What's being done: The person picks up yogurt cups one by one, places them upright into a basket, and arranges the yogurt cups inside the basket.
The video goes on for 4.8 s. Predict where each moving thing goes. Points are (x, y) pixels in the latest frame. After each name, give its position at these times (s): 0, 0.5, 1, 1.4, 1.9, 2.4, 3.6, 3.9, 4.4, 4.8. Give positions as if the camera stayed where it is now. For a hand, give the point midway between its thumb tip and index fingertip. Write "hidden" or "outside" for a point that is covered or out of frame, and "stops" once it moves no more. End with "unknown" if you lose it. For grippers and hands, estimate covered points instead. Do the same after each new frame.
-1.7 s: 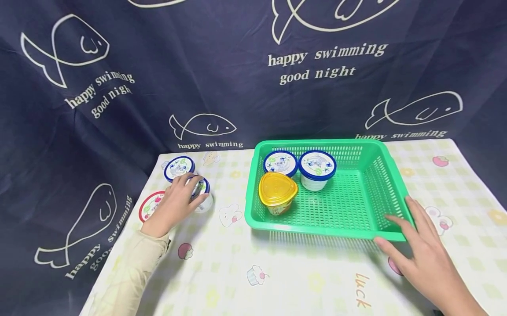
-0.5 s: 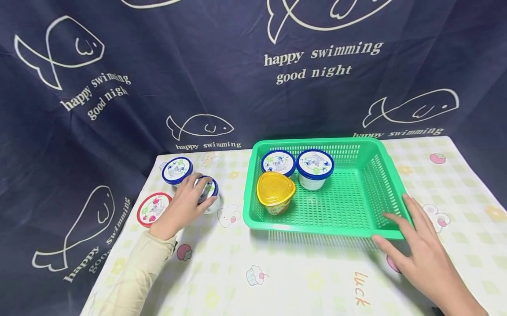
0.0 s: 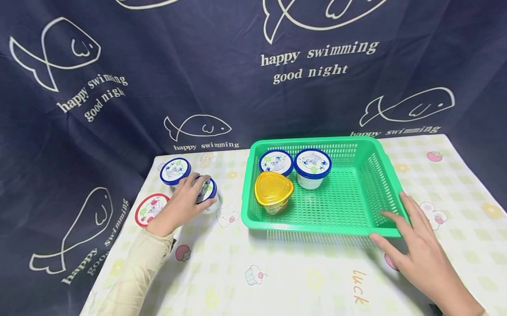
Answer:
white yogurt cup with blue-rimmed lid: (204, 193) (204, 193) (199, 184) (200, 181) (202, 167) (209, 157) (267, 154) (285, 160) (312, 166) (324, 180)
left hand: (217, 189) (215, 189) (210, 180) (211, 176) (214, 164) (221, 154) (285, 153) (305, 162) (334, 169) (344, 182)

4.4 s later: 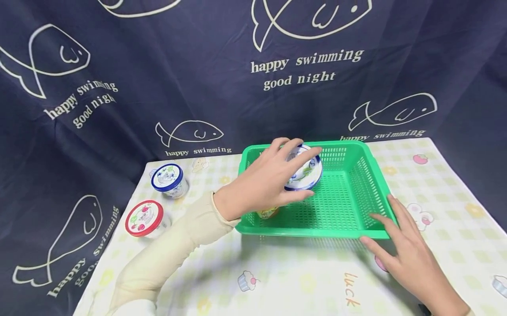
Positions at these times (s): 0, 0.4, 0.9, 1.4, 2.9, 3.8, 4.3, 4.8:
white yogurt cup with blue-rimmed lid: (301, 169) (313, 184) (314, 191) (310, 199) (306, 200) stops
left hand: (322, 172) (332, 185) (335, 194) (331, 204) (318, 193) (277, 181) (267, 184) (247, 183)

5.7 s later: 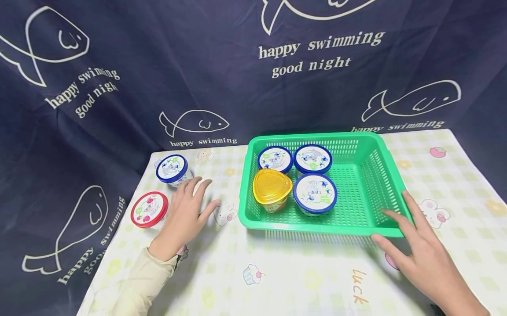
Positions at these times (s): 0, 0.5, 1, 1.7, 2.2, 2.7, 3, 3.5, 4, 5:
white yogurt cup with red-rimmed lid: (151, 212) (151, 212) (151, 212) (156, 209) (158, 208) (157, 207) (160, 203) (166, 195) (169, 189) (194, 164)
left hand: (219, 191) (201, 191) (178, 193) (171, 196) (170, 198) (168, 198) (171, 196) (181, 188) (183, 183) (213, 159)

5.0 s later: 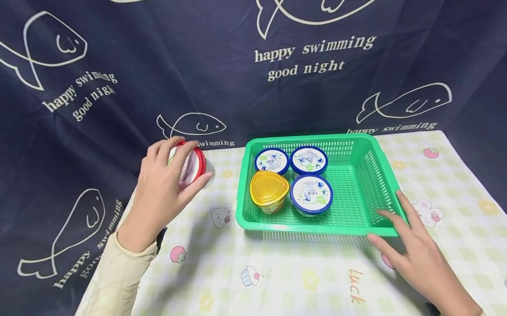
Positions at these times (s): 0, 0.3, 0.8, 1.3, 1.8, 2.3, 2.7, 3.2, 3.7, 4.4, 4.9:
white yogurt cup with red-rimmed lid: (190, 165) (214, 150) (259, 136) (286, 139) (312, 138) (339, 140) (359, 145) (365, 159) (362, 165) (354, 167) (350, 167)
left hand: (209, 160) (237, 146) (286, 135) (312, 141) (338, 142) (365, 145) (386, 152) (390, 166) (387, 172) (380, 171) (374, 167)

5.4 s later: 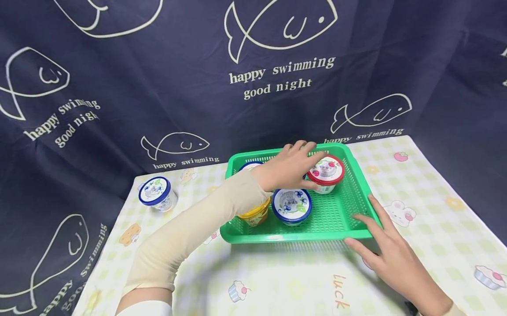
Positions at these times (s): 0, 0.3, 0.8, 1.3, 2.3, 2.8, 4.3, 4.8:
left hand: (329, 172) (320, 175) (303, 171) (296, 170) (262, 170) (247, 171) (201, 180) (190, 176)

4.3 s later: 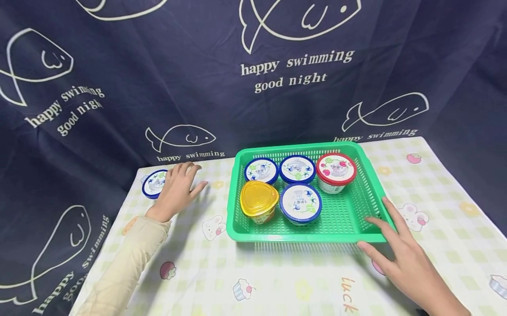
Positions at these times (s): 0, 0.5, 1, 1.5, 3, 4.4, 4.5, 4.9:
white yogurt cup with blue-rimmed lid: (161, 187) (161, 187) (161, 187) (161, 187) (164, 186) (184, 169) (187, 167) (196, 163)
left hand: (208, 175) (195, 171) (187, 170) (184, 172) (178, 175) (199, 162) (202, 161) (213, 158)

